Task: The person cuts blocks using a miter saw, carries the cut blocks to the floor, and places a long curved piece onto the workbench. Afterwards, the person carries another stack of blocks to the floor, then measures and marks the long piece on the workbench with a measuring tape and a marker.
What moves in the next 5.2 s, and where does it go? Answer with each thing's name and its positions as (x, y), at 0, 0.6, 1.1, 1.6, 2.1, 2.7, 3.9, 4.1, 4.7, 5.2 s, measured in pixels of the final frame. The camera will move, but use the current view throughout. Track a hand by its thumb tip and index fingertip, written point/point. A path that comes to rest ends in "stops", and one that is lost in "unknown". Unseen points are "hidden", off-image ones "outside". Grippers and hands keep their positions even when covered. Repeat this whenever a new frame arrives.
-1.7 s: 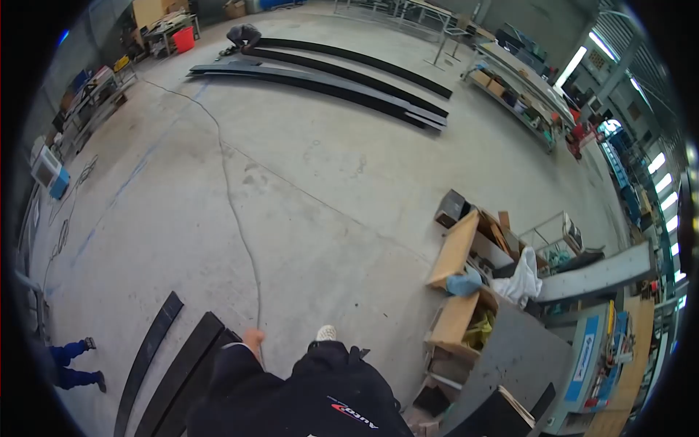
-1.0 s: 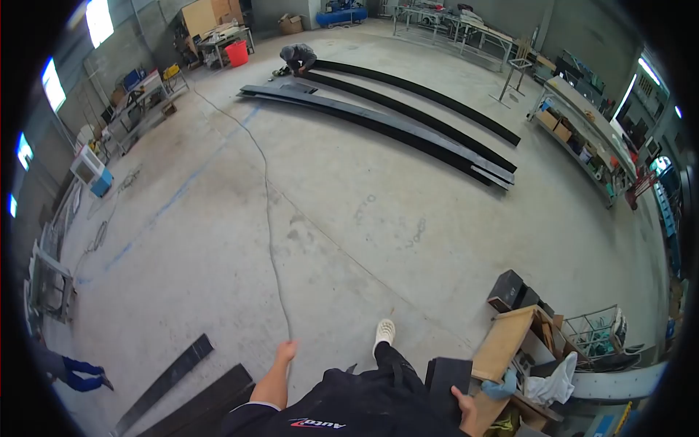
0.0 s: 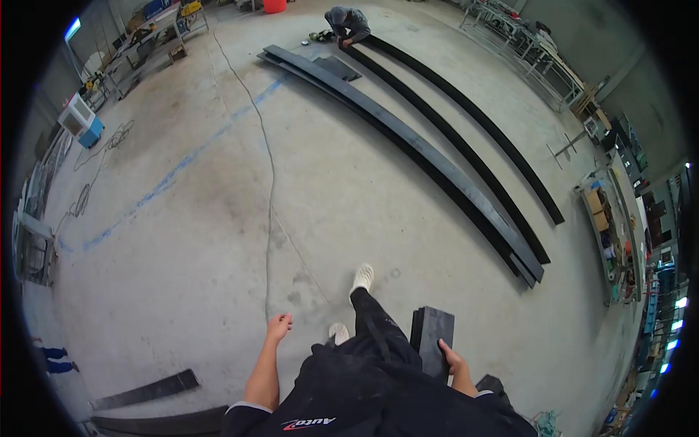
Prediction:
stack of black rectangular blocks: (433, 344) (404, 185) (328, 79) (328, 66) (343, 72) (340, 70) stops
left hand: (290, 316)/(290, 318) (328, 136)/(325, 141) (321, 38)/(325, 45) (318, 20)/(329, 28) (310, 44)/(307, 51) (280, 49)/(278, 54) outside outside outside (331, 42)/(329, 46)
right hand: (440, 341)/(433, 355) (397, 125)/(409, 135) (328, 21)/(341, 16) (343, 21)/(351, 25) (339, 36)/(349, 39) (342, 46)/(349, 46) (356, 51)/(358, 56) (349, 68)/(349, 74) (340, 84)/(338, 88) (347, 74)/(344, 78)

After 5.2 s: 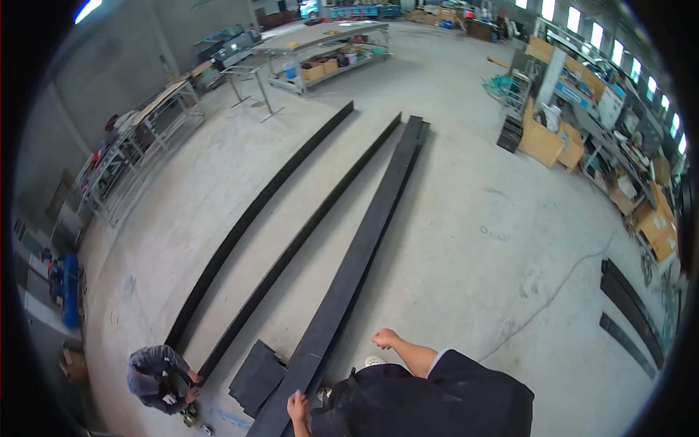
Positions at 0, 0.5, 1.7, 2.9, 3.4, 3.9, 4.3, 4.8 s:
left hand: (303, 392)/(305, 392) (311, 395)/(313, 399) (335, 423)/(331, 428) (336, 422)/(334, 425) (338, 424)/(334, 426) (336, 424)/(335, 427) (323, 416)/(327, 420) (296, 385)/(298, 392)
right hand: (370, 339)/(374, 342) (380, 343)/(384, 349) (368, 337)/(373, 339) (371, 335)/(373, 335) (369, 338)/(372, 338) (369, 338)/(373, 338) (371, 339)/(375, 338) (406, 351)/(408, 354)

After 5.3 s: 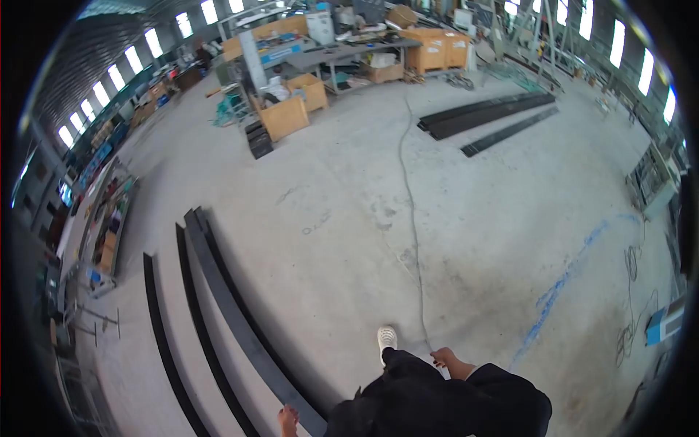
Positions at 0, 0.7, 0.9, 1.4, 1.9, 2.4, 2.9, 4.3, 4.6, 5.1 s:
long curved dark strip: (510, 130) (510, 130) (510, 130) (510, 130) (510, 130) (510, 130) (510, 130) (503, 133) (505, 113) (493, 79)
left hand: (288, 404)/(293, 407) (342, 279)/(341, 287) (365, 246)/(361, 247) (439, 132)/(437, 136) (449, 153)/(447, 155) (472, 95)/(472, 99) (475, 109)/(473, 112) (473, 122)/(466, 124) (468, 85)/(463, 84) (489, 64)/(482, 64)
right hand: (428, 351)/(430, 359) (437, 212)/(436, 217) (469, 228)/(468, 235) (493, 210)/(490, 218) (511, 135)/(510, 141) (513, 128)/(513, 134) (498, 114)/(498, 117) (489, 124)/(486, 124) (491, 101)/(488, 100) (470, 73)/(468, 73)

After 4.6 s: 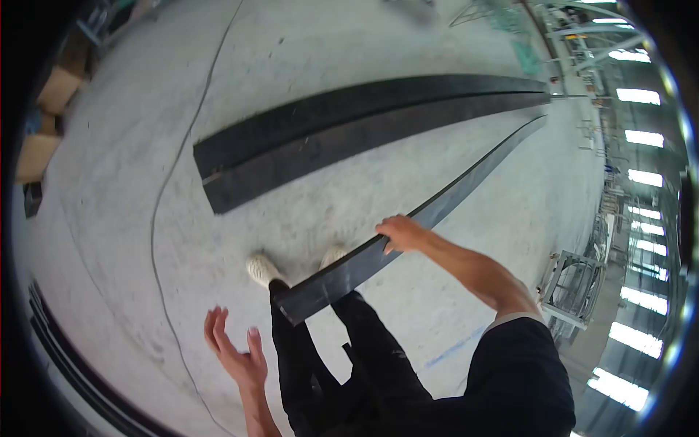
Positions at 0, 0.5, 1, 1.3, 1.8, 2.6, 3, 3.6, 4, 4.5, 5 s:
long curved dark strip: (431, 212) (467, 251) (482, 228) (458, 232) (389, 235) (325, 225) (222, 230) (95, 275) (138, 201) (123, 220) (187, 222)
left hand: (253, 326)/(227, 310) (460, 394)/(440, 329) (354, 285)/(372, 252) (333, 273)/(343, 240) (244, 310)/(242, 298) (116, 368)/(141, 330) unknown
right hand: (386, 253)/(383, 236) (256, 369)/(248, 352) (251, 421)/(229, 398) (227, 411)/(200, 386) (437, 302)/(463, 273) (472, 189)/(489, 168) (401, 187)/(440, 148) (100, 242)/(161, 187) (76, 214)/(128, 169) (277, 31)/(308, 38) (457, 138)/(422, 147)

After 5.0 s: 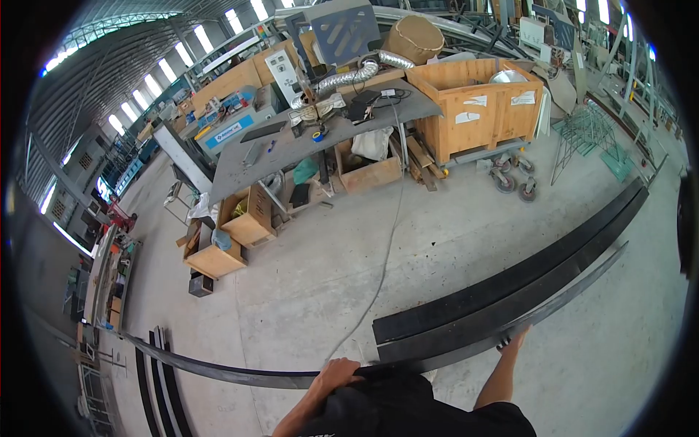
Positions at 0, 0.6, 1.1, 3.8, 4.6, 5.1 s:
long curved dark strip: (382, 368) (390, 390) (364, 386) (353, 344) (269, 196) (296, 127)
left hand: (364, 378)/(354, 371) (369, 399)/(356, 393) (313, 399)/(306, 391) (238, 333)/(234, 329) (194, 231)/(188, 234) unknown
right hand: (529, 325)/(515, 331) (506, 356)/(491, 347) (490, 364)/(475, 351) (355, 313)/(372, 330) (252, 146)/(261, 148) unknown

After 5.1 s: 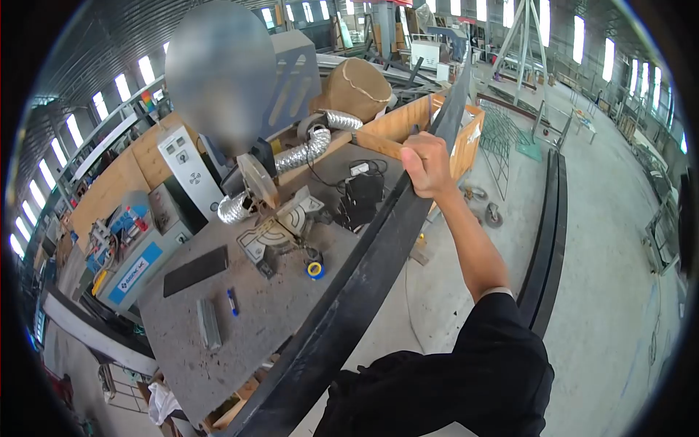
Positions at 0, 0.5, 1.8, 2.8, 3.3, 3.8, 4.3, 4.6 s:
long curved dark strip: (397, 307) (330, 191) (315, 191) (303, 225) (311, 209) stops

